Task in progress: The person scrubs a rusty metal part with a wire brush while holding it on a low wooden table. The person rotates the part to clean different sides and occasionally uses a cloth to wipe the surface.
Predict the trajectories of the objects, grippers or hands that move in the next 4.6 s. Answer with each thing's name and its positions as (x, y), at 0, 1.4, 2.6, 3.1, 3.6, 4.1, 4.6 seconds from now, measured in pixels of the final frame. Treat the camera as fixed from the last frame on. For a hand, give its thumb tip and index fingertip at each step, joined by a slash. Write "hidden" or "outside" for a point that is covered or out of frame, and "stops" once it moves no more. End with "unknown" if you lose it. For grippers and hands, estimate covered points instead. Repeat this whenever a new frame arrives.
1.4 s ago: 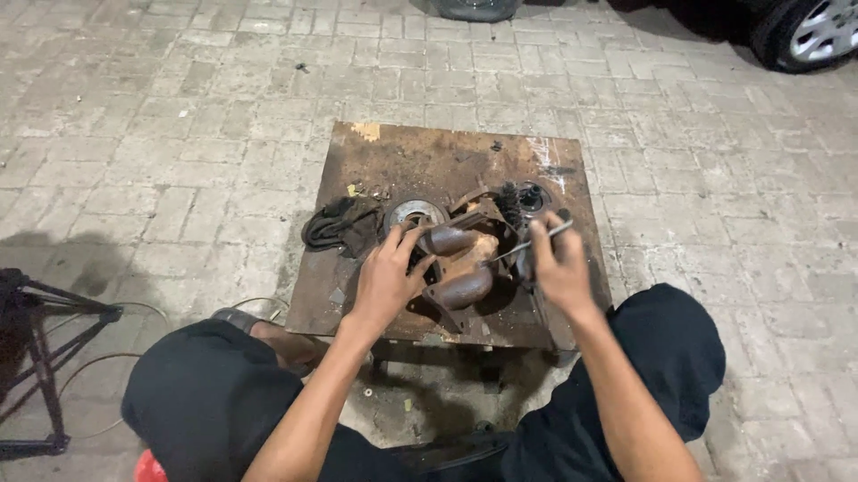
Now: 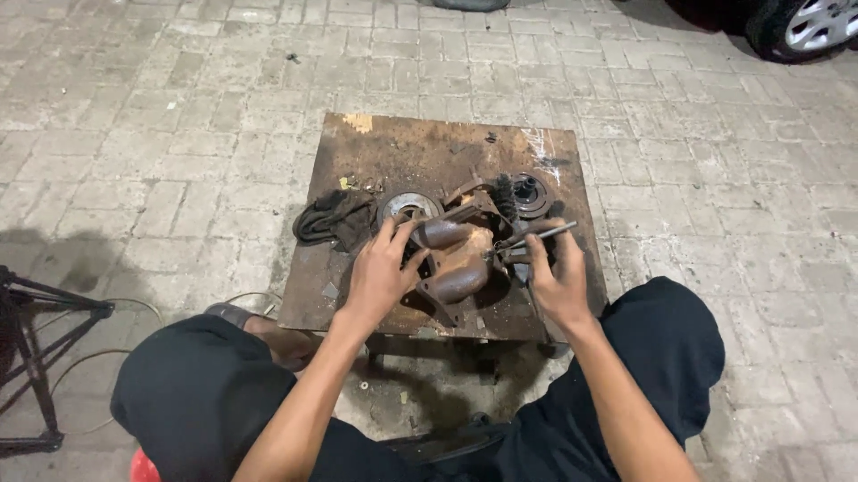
thin metal-handled wire brush: (532, 238) (495, 245) (493, 237) (521, 226) (510, 238) (506, 236) (530, 224)
right hand: (532, 235)/(526, 236) (495, 250)/(490, 245) (497, 243)/(494, 232) (518, 230)/(516, 218) (498, 242)/(493, 230) (498, 240)/(492, 229) (528, 224)/(524, 215)

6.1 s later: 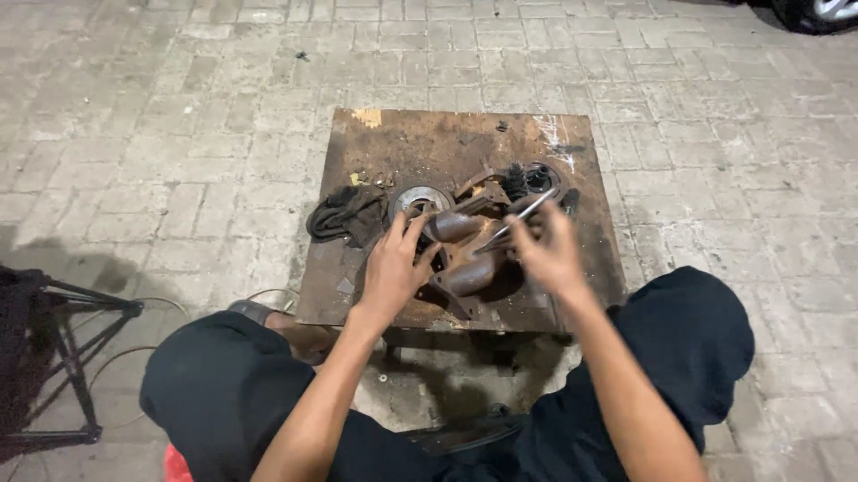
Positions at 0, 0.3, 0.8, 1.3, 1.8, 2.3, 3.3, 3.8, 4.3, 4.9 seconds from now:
thin metal-handled wire brush: (517, 218) (501, 239) (526, 219) (499, 231) (491, 235) (522, 214) (484, 231) (509, 215) (502, 219) (493, 222)
right hand: (522, 227)/(528, 212) (491, 242)/(493, 231) (522, 215)/(523, 206) (489, 233)/(492, 223) (485, 242)/(486, 231) (513, 214)/(513, 204) (477, 238)/(471, 224) (499, 220)/(499, 208) (494, 225)/(492, 213) (488, 231)/(487, 219)

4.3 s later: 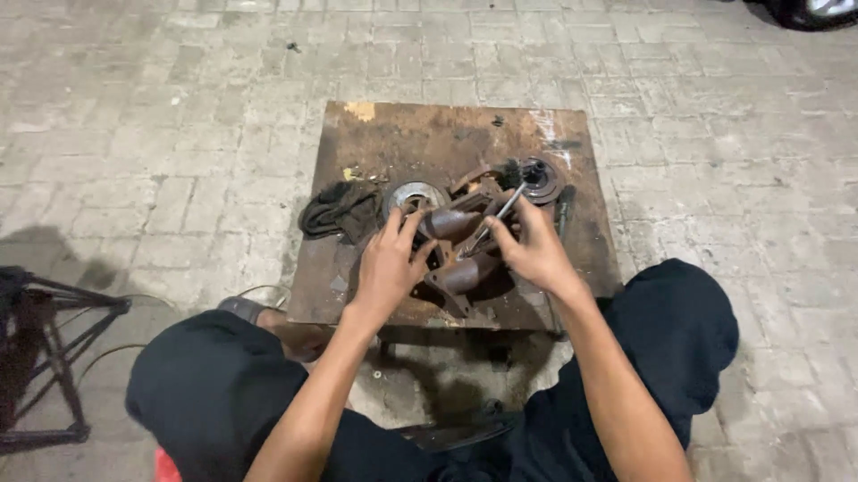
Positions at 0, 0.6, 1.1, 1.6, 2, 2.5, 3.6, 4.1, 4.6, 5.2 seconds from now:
thin metal-handled wire brush: (497, 217) (488, 220) (520, 208) (511, 212) (506, 212) (475, 234) (518, 212) (487, 226) (491, 228) (502, 216)
right hand: (489, 222)/(487, 210) (483, 228)/(483, 216) (514, 208)/(510, 199) (500, 220)/(498, 210) (499, 216)/(496, 204) (474, 235)/(466, 221) (510, 213)/(507, 201) (479, 232)/(477, 217) (484, 230)/(480, 221) (492, 218)/(490, 207)

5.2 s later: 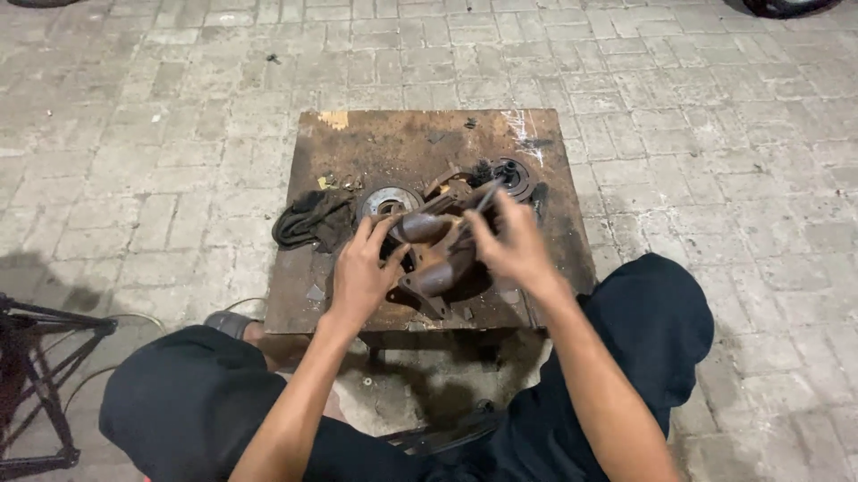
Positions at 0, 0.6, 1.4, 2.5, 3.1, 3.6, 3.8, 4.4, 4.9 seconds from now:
thin metal-handled wire brush: (473, 214) (458, 233) (457, 223) (482, 211) (449, 230) (469, 218) (498, 215) (478, 218) (475, 212)
right hand: (464, 217)/(461, 207) (451, 239)/(448, 227) (451, 230)/(446, 215) (475, 215)/(475, 206) (448, 234)/(444, 216) (461, 222)/(461, 211) (491, 216)/(491, 206) (470, 218)/(472, 208) (468, 215)/(469, 202)

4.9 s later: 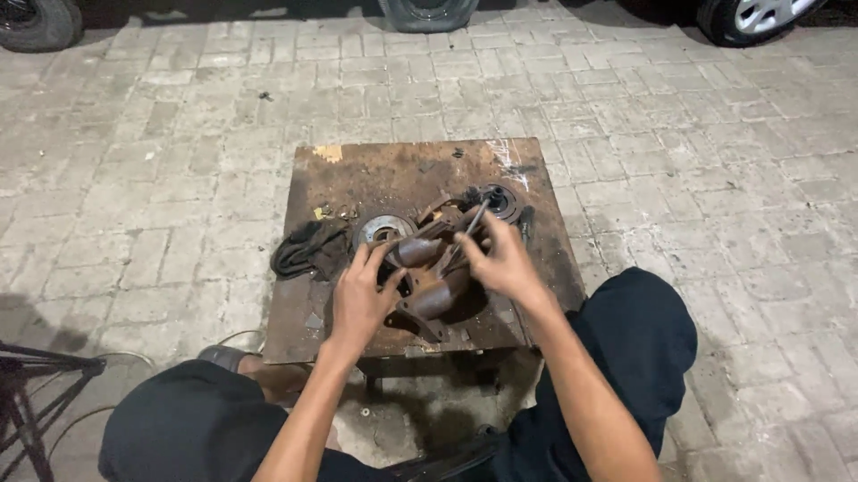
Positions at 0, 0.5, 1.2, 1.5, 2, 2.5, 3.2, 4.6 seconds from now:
thin metal-handled wire brush: (465, 234) (452, 252) (471, 236) (477, 248) (463, 244) (464, 244) (448, 247) (483, 249)
right hand: (459, 237)/(459, 225) (445, 258)/(440, 248) (468, 237)/(463, 225) (475, 244)/(470, 238) (454, 242)/(451, 237) (461, 245)/(457, 235) (444, 248)/(443, 237) (479, 250)/(471, 243)

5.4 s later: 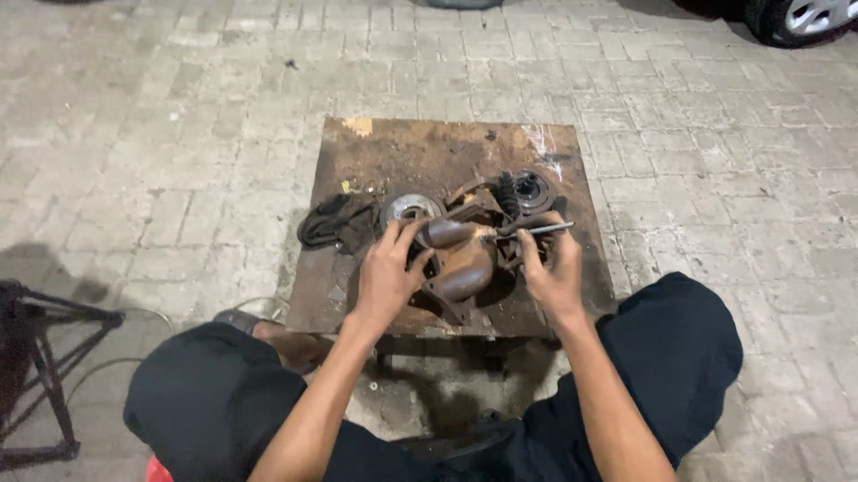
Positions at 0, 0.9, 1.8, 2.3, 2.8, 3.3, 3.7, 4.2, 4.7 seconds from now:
thin metal-handled wire brush: (530, 232) (498, 249) (493, 248) (537, 247) (520, 242) (527, 233) (499, 238) (481, 244) (482, 252)
right hand: (526, 230)/(523, 227) (487, 246)/(484, 243) (486, 245)/(485, 238) (538, 249)/(527, 240) (526, 247)/(518, 240) (530, 237)/(523, 232) (498, 242)/(490, 237) (485, 246)/(476, 242) (485, 250)/(474, 248)

